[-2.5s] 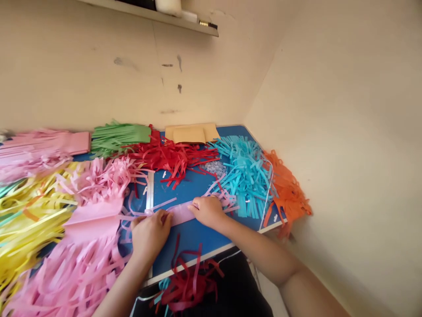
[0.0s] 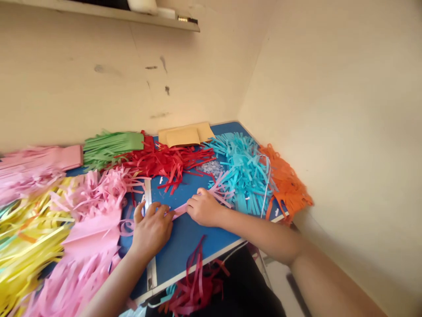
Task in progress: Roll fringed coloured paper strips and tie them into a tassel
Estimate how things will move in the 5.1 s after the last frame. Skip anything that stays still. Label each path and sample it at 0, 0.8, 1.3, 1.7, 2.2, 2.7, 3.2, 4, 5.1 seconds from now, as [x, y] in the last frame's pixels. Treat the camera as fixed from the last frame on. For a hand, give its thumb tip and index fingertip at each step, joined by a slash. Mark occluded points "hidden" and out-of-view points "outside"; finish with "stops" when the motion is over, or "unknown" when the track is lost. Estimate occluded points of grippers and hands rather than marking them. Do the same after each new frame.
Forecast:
pink fringed paper strip: [180, 210] [183, 215] [183, 214] [181, 215] [179, 220] [181, 219] [181, 219] [183, 215] [187, 218]
left hand: [170, 217]/[175, 216] [168, 224]/[169, 225] [169, 220]/[165, 227] [169, 220]/[166, 227] [162, 229]/[167, 231] [167, 223]/[166, 228] [169, 225]/[178, 223] [175, 219]/[176, 223] [176, 224]/[185, 220]
right hand: [188, 212]/[191, 212] [198, 207]/[198, 207] [195, 205]/[199, 206] [191, 214]/[196, 207] [191, 212]/[191, 215] [194, 210]/[197, 212] [188, 218]/[191, 217] [187, 213]/[189, 211] [191, 215]/[193, 216]

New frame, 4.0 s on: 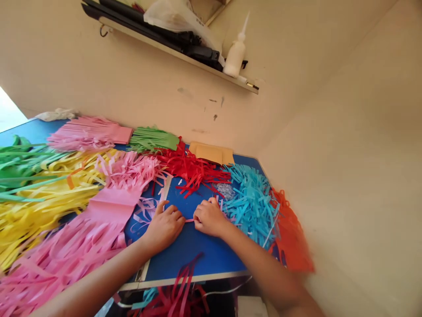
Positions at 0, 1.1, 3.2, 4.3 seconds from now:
pink fringed paper strip: [189, 221] [192, 225] hidden [191, 290]
right hand: [192, 221]/[194, 220] [196, 224]/[197, 226] [229, 199]/[226, 200] [200, 268]/[201, 268]

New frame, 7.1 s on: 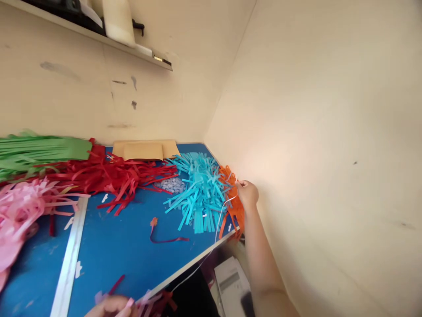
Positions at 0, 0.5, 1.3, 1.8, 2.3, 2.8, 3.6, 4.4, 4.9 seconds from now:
thin white ribbon: [220, 218] [152, 296] [140, 298] [132, 303] [131, 308] [136, 292] [135, 313] [187, 275] hidden
right hand: [232, 184]/[229, 187] [147, 266]/[151, 270] [125, 312]/[116, 314] [135, 305]/outside [133, 304]/outside [136, 307]/[135, 314] outside [184, 296]/[177, 314] unknown

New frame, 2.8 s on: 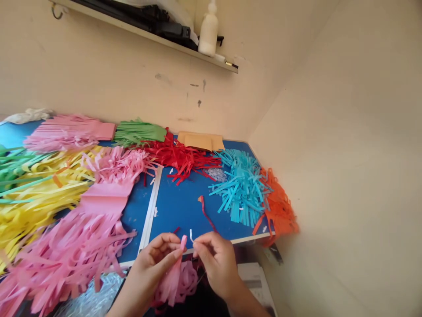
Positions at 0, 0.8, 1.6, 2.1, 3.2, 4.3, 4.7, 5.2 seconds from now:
pink fringed paper strip: [177, 269] [179, 271] [170, 275] [182, 268] stops
thin white ribbon: [192, 237] [189, 251] [234, 237] hidden hidden hidden hidden hidden
left hand: [182, 248]/[179, 244] [184, 251]/[183, 248] [197, 269]/[201, 269] [102, 202]/[105, 199] [42, 200]/[45, 209] [47, 201]/[50, 204] [49, 201]/[57, 206] [16, 192]/[17, 197]
right hand: [196, 243]/[194, 249] [192, 249]/[194, 255] [237, 247]/[227, 259] unknown

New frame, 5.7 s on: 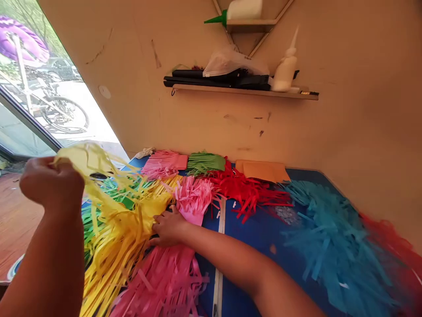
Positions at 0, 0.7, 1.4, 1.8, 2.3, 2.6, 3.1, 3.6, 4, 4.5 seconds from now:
yellow fringed paper strip: [173, 224] [237, 228] [242, 228] [263, 249] [270, 261] [268, 265] [258, 262] [256, 261] [261, 261] [261, 258]
right hand: [145, 248]/[154, 229] [258, 271]/[260, 253] outside [254, 291]/[245, 256] [313, 295]/[305, 267] [300, 268]/[300, 252] [272, 261]/[274, 268] [270, 257]/[271, 261] [277, 252]/[278, 247] [279, 275]/[270, 262]

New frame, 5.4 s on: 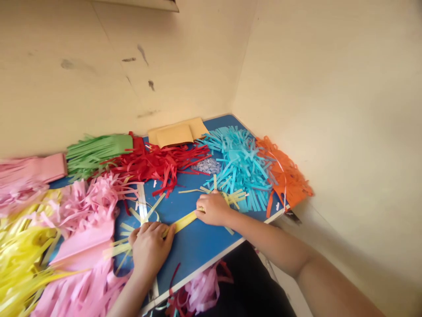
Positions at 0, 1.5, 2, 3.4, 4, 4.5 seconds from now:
left hand: [174, 224]/[168, 235] [173, 221]/[169, 227] [173, 224]/[181, 220] [173, 234]/[174, 234] [175, 229]/[171, 233] [182, 228]/[186, 227]

